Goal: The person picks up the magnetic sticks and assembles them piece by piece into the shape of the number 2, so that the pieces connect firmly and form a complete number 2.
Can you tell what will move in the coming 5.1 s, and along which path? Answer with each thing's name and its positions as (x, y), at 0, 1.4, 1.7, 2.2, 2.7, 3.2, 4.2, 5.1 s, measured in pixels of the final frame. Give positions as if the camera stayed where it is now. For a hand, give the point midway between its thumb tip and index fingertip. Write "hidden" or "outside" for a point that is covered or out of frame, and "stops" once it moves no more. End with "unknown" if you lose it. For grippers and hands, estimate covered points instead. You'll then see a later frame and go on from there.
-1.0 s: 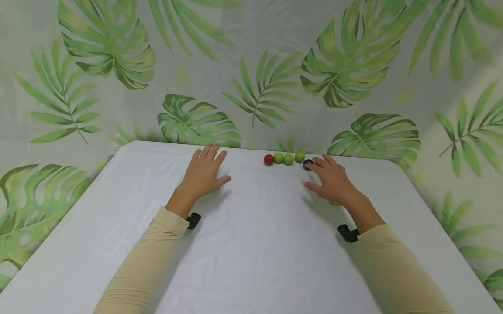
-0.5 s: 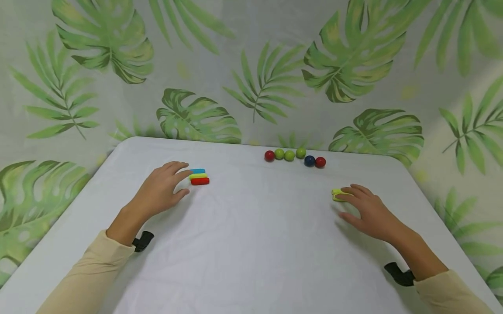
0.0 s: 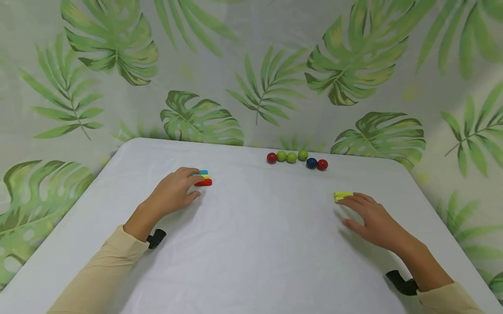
red magnetic stick: (204, 182) (204, 191) (204, 192) (209, 195) (232, 195) (253, 194) (278, 191) (278, 192)
left hand: (206, 186) (209, 192) (209, 192) (215, 194) (237, 196) (257, 194) (281, 192) (280, 192)
right hand: (342, 211) (330, 212) (327, 217) (329, 212) (333, 201) (328, 196) (312, 189) (318, 172)

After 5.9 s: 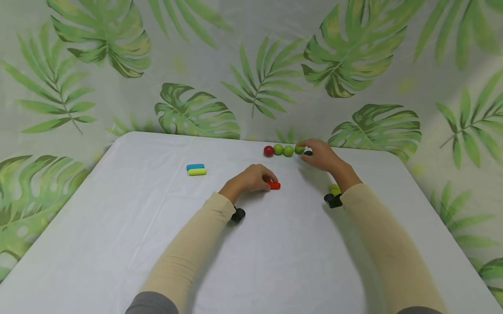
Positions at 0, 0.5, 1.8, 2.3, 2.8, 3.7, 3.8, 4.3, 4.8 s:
red magnetic stick: (274, 186) (268, 184) (269, 184) (269, 185) (269, 185) (270, 184) (270, 184) (274, 178) (276, 175)
green magnetic ball: (288, 151) (288, 151) (292, 174) (294, 187) (294, 187) (292, 176) stops
right hand: (302, 151) (292, 150) (293, 173) (295, 185) (294, 185) (293, 175) stops

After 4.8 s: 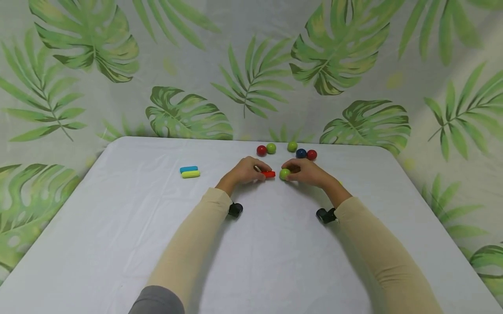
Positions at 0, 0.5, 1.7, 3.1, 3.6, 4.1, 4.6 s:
red magnetic ball: (262, 151) (262, 151) (262, 151) (262, 151) (262, 151) (259, 151) (244, 161)
left hand: (271, 175) (274, 174) (274, 173) (263, 148) (266, 149) (263, 151) (250, 160)

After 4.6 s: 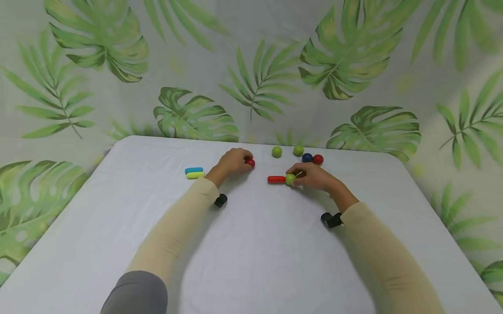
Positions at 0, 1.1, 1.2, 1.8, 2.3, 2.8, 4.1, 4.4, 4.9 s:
red magnetic ball: (250, 163) (236, 184) (236, 184) (247, 177) (251, 176) (260, 176) stops
left hand: (255, 162) (241, 183) (241, 183) (252, 178) (256, 174) (264, 175) (267, 176) stops

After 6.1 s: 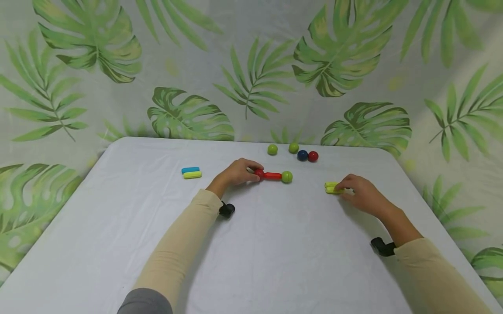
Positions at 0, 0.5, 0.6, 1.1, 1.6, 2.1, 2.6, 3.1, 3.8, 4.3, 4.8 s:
yellow-green magnetic stick: (335, 191) (338, 197) (338, 197) (335, 202) (311, 202) (294, 195) (291, 189) stops
right hand: (340, 193) (339, 196) (339, 197) (335, 202) (311, 199) (295, 190) (294, 184) (293, 182) (293, 182) (300, 184) (289, 174)

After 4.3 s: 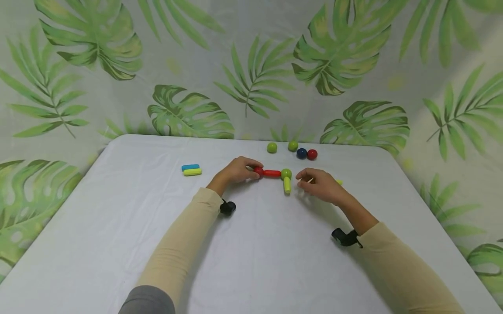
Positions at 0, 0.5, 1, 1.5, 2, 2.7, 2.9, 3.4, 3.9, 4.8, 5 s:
green magnetic ball: (272, 147) (272, 147) (272, 147) (272, 147) (272, 147) (270, 154) (270, 155) (269, 153) (253, 163) (257, 207) (262, 208)
left hand: (264, 172) (264, 171) (264, 171) (264, 169) (273, 145) (275, 153) (275, 154) (273, 152) (259, 164) (261, 207) (266, 207)
right hand: (300, 182) (289, 172) stops

